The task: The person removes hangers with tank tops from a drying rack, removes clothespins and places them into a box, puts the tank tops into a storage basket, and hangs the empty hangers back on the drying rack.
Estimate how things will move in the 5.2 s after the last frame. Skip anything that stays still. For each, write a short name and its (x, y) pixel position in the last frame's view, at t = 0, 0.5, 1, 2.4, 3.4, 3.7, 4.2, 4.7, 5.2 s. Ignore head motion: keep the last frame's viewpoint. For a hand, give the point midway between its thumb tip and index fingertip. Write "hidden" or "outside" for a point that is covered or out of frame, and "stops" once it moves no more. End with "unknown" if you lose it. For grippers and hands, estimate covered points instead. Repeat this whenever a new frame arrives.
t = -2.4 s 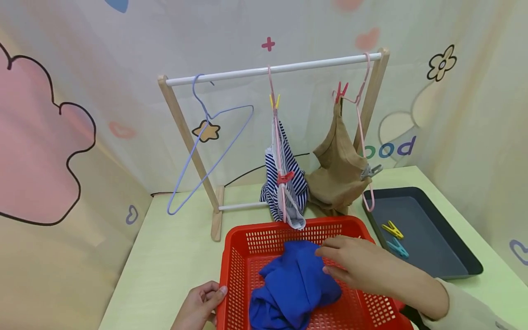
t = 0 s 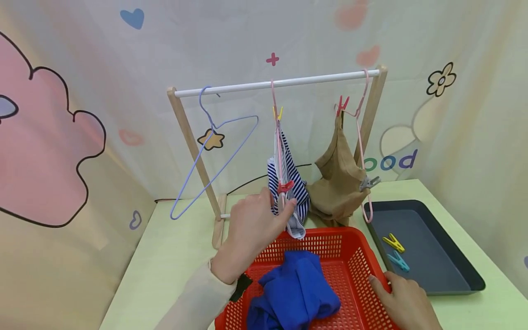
navy and white striped tank top: (289, 185) (288, 185) (288, 186) (273, 191) (273, 204) (275, 209) (288, 224) (290, 235) (289, 239)
pink wire hanger: (279, 154) (272, 152) (273, 146) (252, 154) (245, 187) (250, 201) (280, 222) (292, 237) (292, 242)
yellow clothespin: (279, 114) (279, 112) (288, 109) (282, 109) (302, 137) (319, 152) (358, 200) (370, 231) (359, 240)
red clothespin: (285, 187) (269, 188) (260, 185) (218, 210) (194, 245) (190, 255) (206, 264) (218, 264) (222, 258)
left hand: (284, 203) (273, 197) (266, 194) (229, 217) (208, 251) (205, 256) (217, 266) (224, 267) (226, 262)

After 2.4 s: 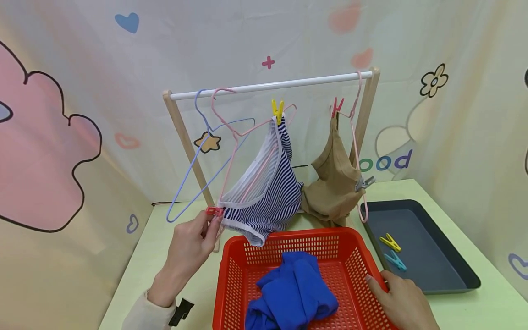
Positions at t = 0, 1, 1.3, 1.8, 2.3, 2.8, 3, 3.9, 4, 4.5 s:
navy and white striped tank top: (270, 192) (270, 205) (272, 211) (285, 225) (287, 237) (286, 240) stops
pink wire hanger: (248, 156) (242, 189) (247, 203) (277, 224) (289, 238) (289, 243) (292, 244) (291, 249) stops
yellow clothespin: (278, 111) (298, 139) (314, 154) (354, 200) (366, 231) (355, 240) (353, 244) stops
red clothespin: (214, 212) (191, 248) (187, 257) (203, 267) (215, 266) (219, 261) (223, 260) (225, 267) stops
left hand: (226, 218) (205, 253) (201, 259) (213, 268) (221, 269) (224, 264) (227, 263) (229, 267) stops
right hand: (365, 273) (367, 272) (367, 272) (367, 273) (366, 272) (366, 273) (366, 273) (366, 273) (366, 272) (372, 255)

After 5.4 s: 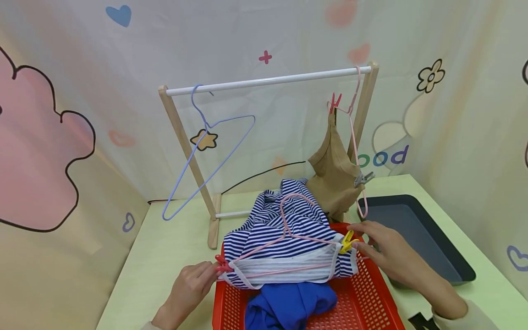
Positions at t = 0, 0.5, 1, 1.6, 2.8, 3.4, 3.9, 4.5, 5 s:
navy and white striped tank top: (286, 241) (286, 241) (287, 241) (286, 241) (287, 241) (286, 240) (287, 240) (286, 239) (286, 229)
pink wire hanger: (290, 246) (290, 245) (290, 245) (290, 245) (292, 246) (292, 246) (293, 247) (293, 246) (292, 233)
yellow clothespin: (348, 243) (349, 241) (364, 237) (411, 224) (403, 255) stops
right hand: (346, 232) (349, 232) (364, 230) (398, 215) (395, 235) (372, 234) (362, 242) (315, 255) (254, 261)

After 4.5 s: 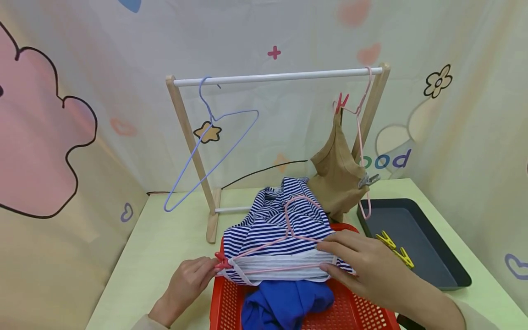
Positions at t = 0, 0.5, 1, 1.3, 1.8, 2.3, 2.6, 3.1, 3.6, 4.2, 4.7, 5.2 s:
navy and white striped tank top: (285, 237) (286, 227) (287, 233) (287, 233) (288, 233) (289, 232) (290, 230) (281, 226) (285, 238) stops
pink wire hanger: (292, 245) (292, 231) (292, 241) (292, 242) (292, 241) (293, 241) (293, 240) (290, 209) (291, 246) stops
red clothespin: (223, 262) (223, 262) (221, 261) (220, 259) (219, 260) (218, 257) (220, 248) (262, 245) (346, 238) (429, 204) (419, 209) (408, 225)
right hand: (316, 254) (255, 258) (226, 254) (222, 255) (221, 257) (219, 253) (222, 246) (259, 240) (339, 233) (410, 201) (402, 208) unknown

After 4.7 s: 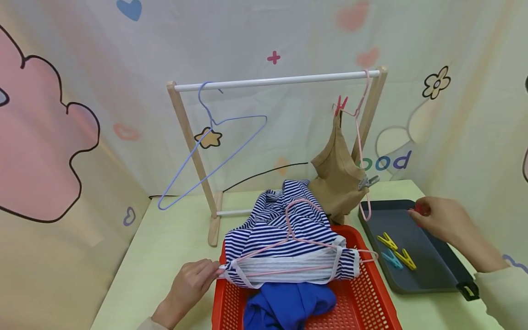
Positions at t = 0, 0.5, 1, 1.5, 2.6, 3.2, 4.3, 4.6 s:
pink wire hanger: (292, 247) (293, 247) (293, 247) (294, 250) (292, 249) (291, 248) (281, 243) (279, 244)
red clothespin: (419, 210) (409, 226) (400, 240) stops
left hand: (229, 263) (229, 263) (229, 264) (229, 264) (229, 265) (227, 265) (218, 264) (215, 264)

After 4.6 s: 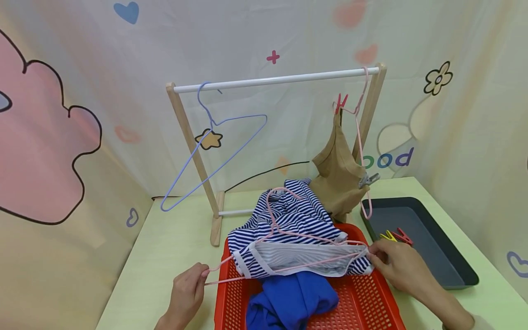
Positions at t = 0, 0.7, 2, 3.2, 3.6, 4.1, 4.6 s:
navy and white striped tank top: (295, 236) (292, 239) (292, 239) (289, 238) (284, 237) stops
pink wire hanger: (280, 243) (285, 241) (292, 246) (294, 243) (296, 241) (301, 234) (301, 233)
left hand: (217, 264) (221, 261) (229, 259) (234, 249) (220, 251) (214, 257) (238, 267)
right hand: (362, 252) (364, 240) (363, 247) (366, 248) (370, 247) (378, 245) (378, 245)

